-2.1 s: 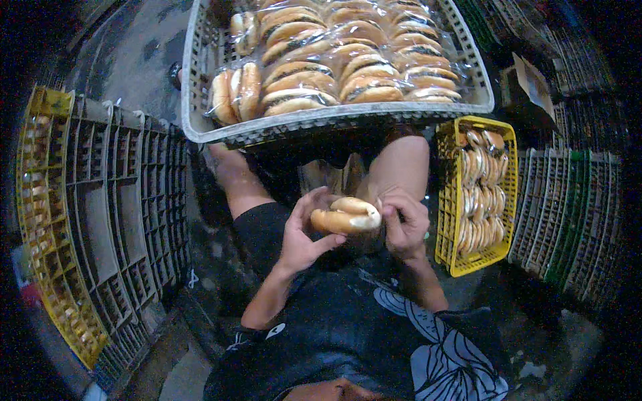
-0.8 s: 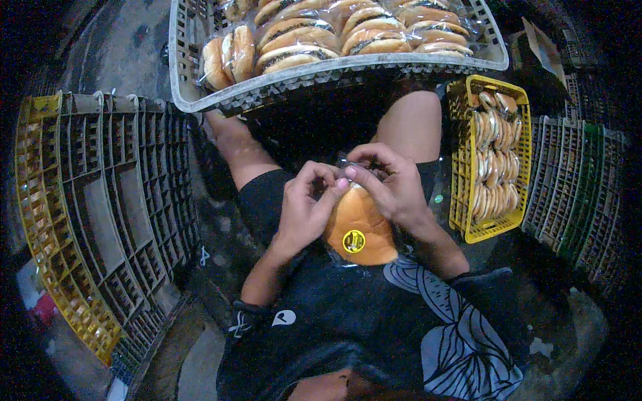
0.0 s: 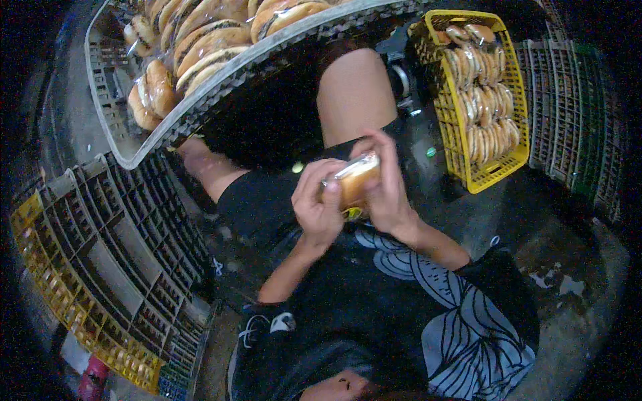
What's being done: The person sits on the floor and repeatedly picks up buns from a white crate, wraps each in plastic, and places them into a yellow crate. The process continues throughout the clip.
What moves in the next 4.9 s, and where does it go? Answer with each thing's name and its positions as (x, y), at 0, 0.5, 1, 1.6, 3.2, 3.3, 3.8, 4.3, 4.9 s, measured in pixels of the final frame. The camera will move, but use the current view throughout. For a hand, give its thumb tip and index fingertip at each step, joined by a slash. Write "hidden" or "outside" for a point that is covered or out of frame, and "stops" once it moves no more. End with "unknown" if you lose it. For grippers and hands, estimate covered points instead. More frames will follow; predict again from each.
filled bun in clear wrapper: (353, 183) (327, 178) (330, 168) (114, 82) (137, 50) stops
filled bun in clear wrapper: hidden hidden hidden hidden (304, 206) (294, 203) (312, 215) (316, 227) (349, 180)
left hand: (328, 181)/(330, 167) (288, 163)/(298, 155) (323, 175)/(310, 156) (71, 92)/(86, 81) (297, 200)/(275, 154) (293, 192)/(276, 163) (289, 190)/(279, 180) (313, 204)/(317, 204) (314, 165)/(323, 159)
right hand: (358, 164)/(366, 132) (416, 123)/(422, 125) (324, 151)/(316, 144) (195, 83)/(200, 54) (306, 159)/(302, 163) (298, 163)/(293, 156) (290, 178)/(288, 169) (321, 214)/(317, 201) (403, 93)/(420, 88)

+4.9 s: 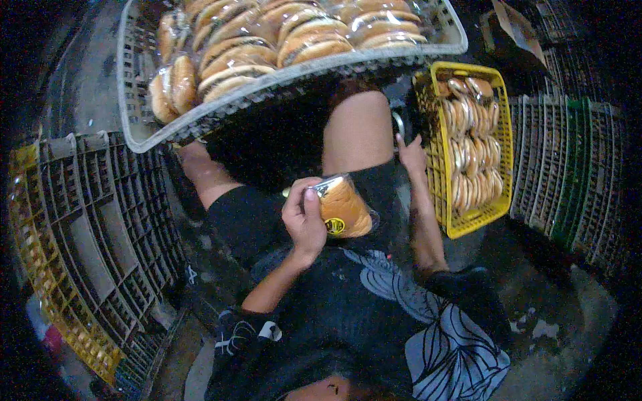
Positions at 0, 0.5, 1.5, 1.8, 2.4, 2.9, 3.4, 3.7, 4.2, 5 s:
filled bun in clear wrapper: (341, 208) (311, 200) (154, 73) (152, 14) stops
filled bun in clear wrapper: (237, 81) (237, 81) (237, 81) (245, 77) (292, 173) (300, 228) (304, 230) (316, 238) (309, 241) (313, 209)
left hand: (313, 190)/(320, 185) (282, 187)/(289, 181) (102, 64)/(110, 65) (236, 70)/(222, 55) (285, 223)/(251, 155) (278, 233)/(284, 170) (292, 198)/(292, 193) (297, 207)/(287, 194) (305, 218)/(309, 218) (293, 189)/(299, 187)
right hand: (398, 137)/(414, 135) (405, 167)/(407, 171) (315, 167)/(294, 156) (359, 172)/(319, 170) (336, 183)/(327, 147) (335, 185)/(330, 192) (304, 199)/(297, 180) (297, 194)/(298, 187) (326, 234)/(312, 215) (412, 167)/(417, 171)

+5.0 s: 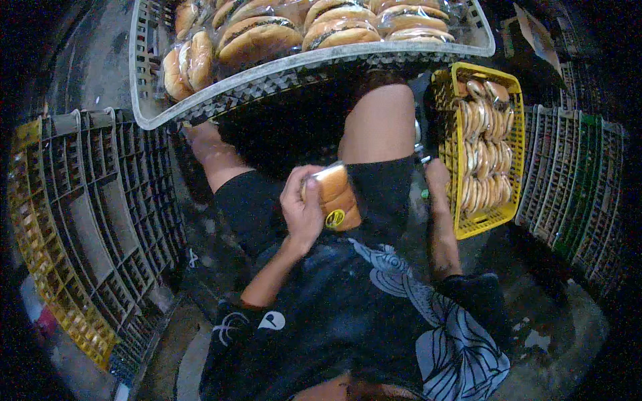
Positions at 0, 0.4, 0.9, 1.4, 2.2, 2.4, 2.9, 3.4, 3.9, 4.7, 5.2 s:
filled bun in clear wrapper: (334, 197) (344, 189) (312, 160) (264, 55) (256, 59) stops
filled bun in clear wrapper: (258, 41) (258, 41) (258, 41) (258, 41) (278, 18) (349, 123) (316, 194) (318, 226) (338, 238) (340, 219) (333, 203)
left hand: (316, 175)/(320, 173) (344, 192)/(333, 176) (289, 149)/(292, 135) (290, 65)/(267, 65) (243, 39)/(244, 29) (300, 156)/(283, 97) (298, 228)/(299, 158) (303, 206)/(304, 193) (315, 206)/(308, 193) (341, 212)/(336, 198) (320, 186)/(321, 174)
right hand: (428, 166)/(432, 171) (413, 184)/(404, 186) (302, 154)/(304, 137) (286, 3)/outside (282, 90)/outside (371, 136)/(364, 107) (377, 197)/(357, 204) (323, 204)/(320, 183) (320, 193)/(322, 187) (421, 137)/(433, 141) (433, 179)/(438, 182)

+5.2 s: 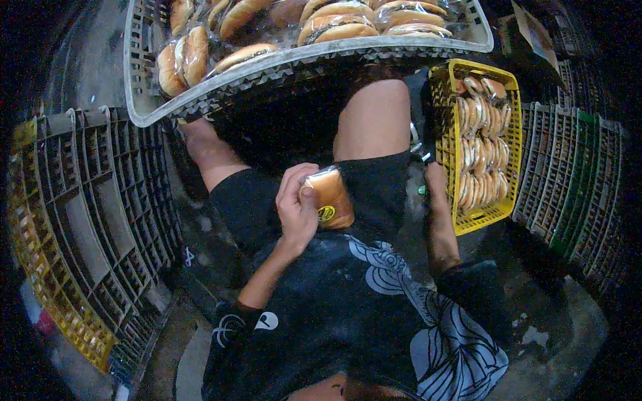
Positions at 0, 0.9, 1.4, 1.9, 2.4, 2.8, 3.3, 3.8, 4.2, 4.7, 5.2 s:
filled bun in clear wrapper: (329, 198) (302, 117) (249, 37) stops
filled bun in clear wrapper: (241, 14) (241, 14) (241, 14) outside (335, 182) (313, 216) (314, 233) (316, 226) (327, 221) (367, 190) (323, 179)
left hand: (315, 181)/(316, 170) (274, 98)/(275, 95) (271, 14)/outside (257, 29)/(238, 13) (319, 229)/(297, 161) (322, 225)/(308, 173) (308, 191)/(307, 185) (306, 201)/(304, 189) (319, 199)/(324, 196) (349, 168)/(352, 166) (319, 177)/(310, 162)
right hand: (430, 174)/(434, 177) (304, 141)/(305, 122) outside (276, 21)/outside (377, 162)/(367, 169) (325, 167)/(319, 183) (318, 196)/(312, 185) (324, 197)/(321, 189) (337, 213)/(340, 192) (421, 142)/(429, 143) (431, 167)/(429, 169)

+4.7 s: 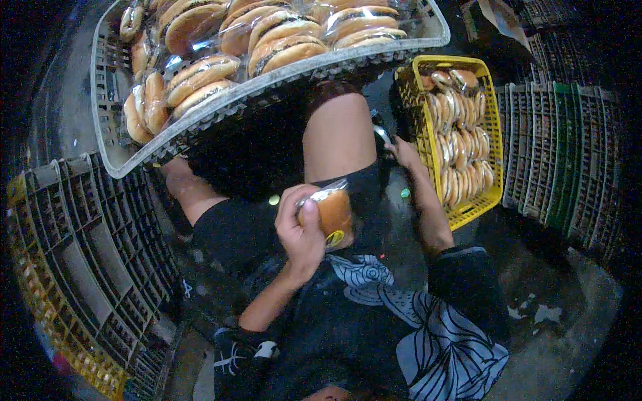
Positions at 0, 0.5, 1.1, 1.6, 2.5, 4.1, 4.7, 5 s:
filled bun in clear wrapper: (330, 214) (283, 211) (287, 211) (184, 26) (194, 51) (193, 57) stops
filled bun in clear wrapper: (194, 25) (194, 25) (194, 25) (194, 25) (194, 25) (342, 151) (316, 232) (305, 223)
left hand: (308, 196)/(312, 192) (277, 211)/(270, 196) (261, 197)/(263, 186) outside (199, 47)/(195, 33) (258, 177)/(212, 125) (284, 250)/(279, 195) (276, 242)/(264, 205)
right hand: (393, 146)/(403, 145) (401, 173)/(400, 175) (279, 176)/(267, 179) (384, 118)/(394, 106) (384, 159)/(396, 144) (363, 176)/(346, 144) (307, 201)/(299, 205) (289, 207)/(285, 190)

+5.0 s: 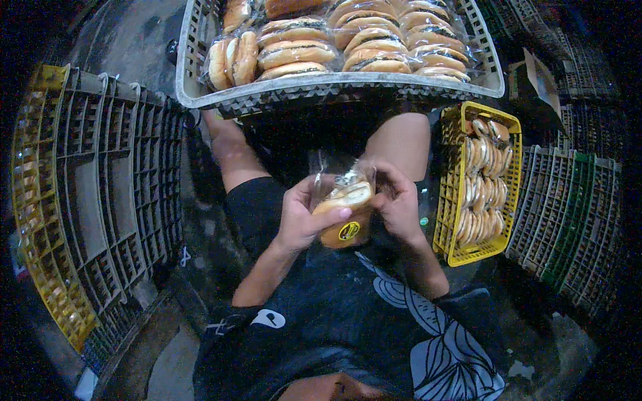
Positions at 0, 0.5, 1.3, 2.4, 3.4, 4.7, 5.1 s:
filled bun in clear wrapper: (344, 214) (347, 226) (327, 236) (359, 203) (314, 56) (297, 8) (297, 8)
filled bun in clear wrapper: (294, 6) (294, 6) (294, 6) (294, 6) (294, 6) (360, 187) (350, 206)
left hand: (346, 208)/(339, 174) (340, 189)/(335, 191) (324, 221)/(325, 226) (360, 225)/(351, 210) (302, 31)/(285, 28) (354, 210)/(340, 149) (351, 216)/(353, 154)
right hand: (364, 181)/(362, 167) (357, 177)/(361, 170) (345, 244)/(343, 225) (422, 206)/(424, 205) (357, 129)/(377, 94) (413, 158)/(409, 159) (383, 154)/(367, 163)

